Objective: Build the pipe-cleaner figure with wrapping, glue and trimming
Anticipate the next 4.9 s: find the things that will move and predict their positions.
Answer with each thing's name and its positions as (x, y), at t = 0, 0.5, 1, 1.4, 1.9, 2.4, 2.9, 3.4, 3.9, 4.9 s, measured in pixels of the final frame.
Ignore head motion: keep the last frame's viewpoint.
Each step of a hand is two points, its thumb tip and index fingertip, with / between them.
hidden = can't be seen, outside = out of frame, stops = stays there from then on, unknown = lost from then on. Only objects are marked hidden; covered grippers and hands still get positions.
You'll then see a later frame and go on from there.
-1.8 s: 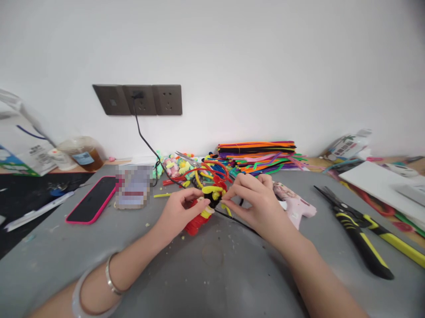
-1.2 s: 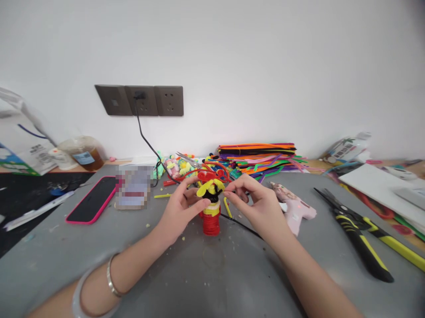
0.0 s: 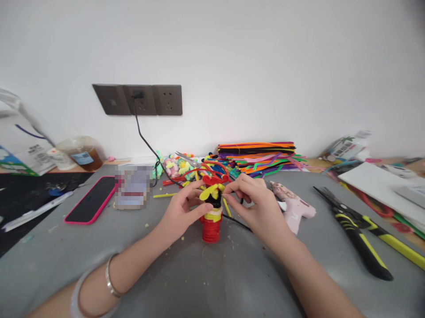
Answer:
right hand: (227, 192)/(226, 198) (228, 191)/(226, 199) (228, 191)/(226, 198) (227, 191)/(226, 198) (227, 191)/(226, 199) (229, 188)/(231, 193) (223, 194)/(237, 195) (224, 194)/(238, 195) (225, 192)/(233, 193) (225, 193)/(233, 194)

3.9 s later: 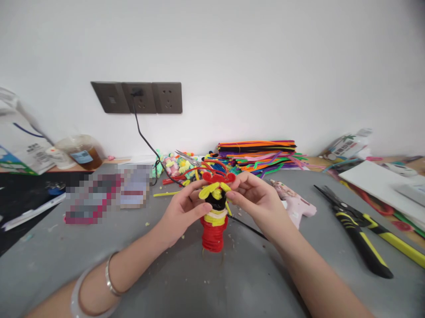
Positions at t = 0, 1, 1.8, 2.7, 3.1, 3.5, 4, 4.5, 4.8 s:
right hand: (226, 190)/(233, 191) (226, 192)/(234, 193) (225, 192)/(233, 193) (223, 192)/(232, 193) (221, 195)/(228, 195) (220, 195)/(226, 194) (220, 197)/(225, 199) (221, 197)/(224, 199) (218, 195)/(224, 197)

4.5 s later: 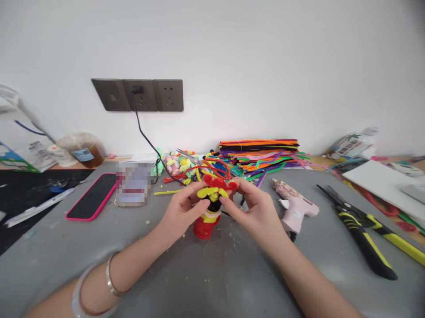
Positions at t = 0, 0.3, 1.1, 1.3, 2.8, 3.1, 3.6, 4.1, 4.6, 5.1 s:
red, yellow and black pipe-cleaner figure: (211, 212) (210, 212) (209, 210) (210, 206) (210, 206) (210, 205) (211, 204) (210, 204) (208, 200) (211, 209)
pink hot glue gun: (297, 202) (297, 202) (297, 202) (297, 202) (306, 173) (278, 179) (261, 203) (261, 205) (262, 207) (266, 213)
left hand: (213, 199)/(211, 187) (210, 197)/(208, 182) (210, 194)/(205, 180) (210, 192)/(202, 181) (209, 191)/(198, 186) (207, 190)/(197, 186) (208, 189)/(198, 188) (208, 190)/(197, 188) (206, 188)/(193, 186) (209, 192)/(199, 188)
right hand: (222, 196)/(225, 198) (219, 194)/(225, 196) (221, 190)/(226, 189) (226, 188)/(230, 190) (310, 206)/(298, 199) (285, 194)/(253, 200) (260, 220)/(240, 220) (256, 221)/(241, 217) (257, 225)/(254, 237) (263, 228)/(253, 226)

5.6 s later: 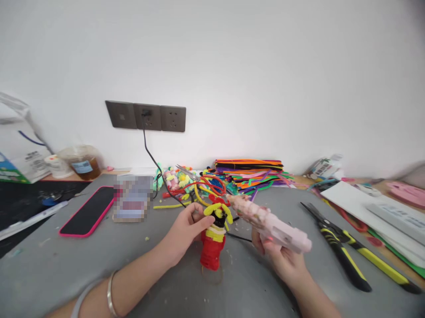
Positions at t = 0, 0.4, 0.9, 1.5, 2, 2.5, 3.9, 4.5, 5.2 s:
red, yellow and black pipe-cleaner figure: (215, 234) (211, 228) (214, 234) (215, 230) (221, 250) (222, 258) stops
pink hot glue gun: (285, 214) (300, 206) (288, 229) stops
black and yellow pliers: (339, 237) (339, 237) (339, 237) (352, 243) outside (314, 295) (302, 285) (303, 282) (310, 284)
left hand: (219, 216)/(202, 219) (214, 210)/(196, 218) (216, 214)/(203, 220) (219, 215)/(220, 224) (238, 260)/(228, 235) (239, 266)/(233, 248) (235, 271)/(225, 254) (237, 273)/(227, 254) (235, 272)/(227, 251)

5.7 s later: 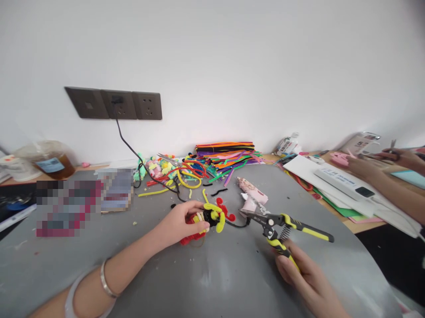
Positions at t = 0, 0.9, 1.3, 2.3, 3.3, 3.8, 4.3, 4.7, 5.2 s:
red, yellow and black pipe-cleaner figure: (203, 222) (205, 212) (202, 214) (202, 216) (202, 216) (201, 216) (202, 213) stops
black and yellow pliers: (279, 230) (260, 228) (255, 229) stops
left hand: (211, 227)/(208, 212) (199, 209)/(205, 205) (204, 223)/(204, 205) (202, 226)/(204, 210) (204, 226)/(204, 210) (204, 227)/(205, 210) (204, 223)/(207, 207) (203, 221)/(208, 216) (202, 219)/(208, 217)
right hand: (276, 253)/(272, 257) (260, 252)/(260, 256) (257, 254)/(255, 253) (257, 252)/(256, 256) (256, 251)/(255, 255) (257, 248)/(260, 258) (257, 248)/(261, 259) (258, 246)/(265, 261) (257, 247)/(261, 259)

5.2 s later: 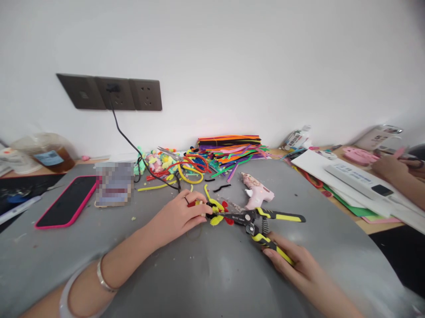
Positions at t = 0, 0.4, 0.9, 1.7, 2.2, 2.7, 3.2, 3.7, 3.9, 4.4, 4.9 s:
left hand: (203, 216)/(209, 214) (204, 216)/(210, 214) (205, 215)/(210, 214) (204, 216)/(210, 215) (204, 217)/(210, 215) (204, 223)/(207, 201) (200, 222)/(204, 208) stops
right hand: (262, 247)/(265, 258) (261, 247)/(261, 253) (260, 248)/(258, 251) (259, 244)/(259, 252) (258, 247)/(255, 252) (259, 249)/(253, 248) stops

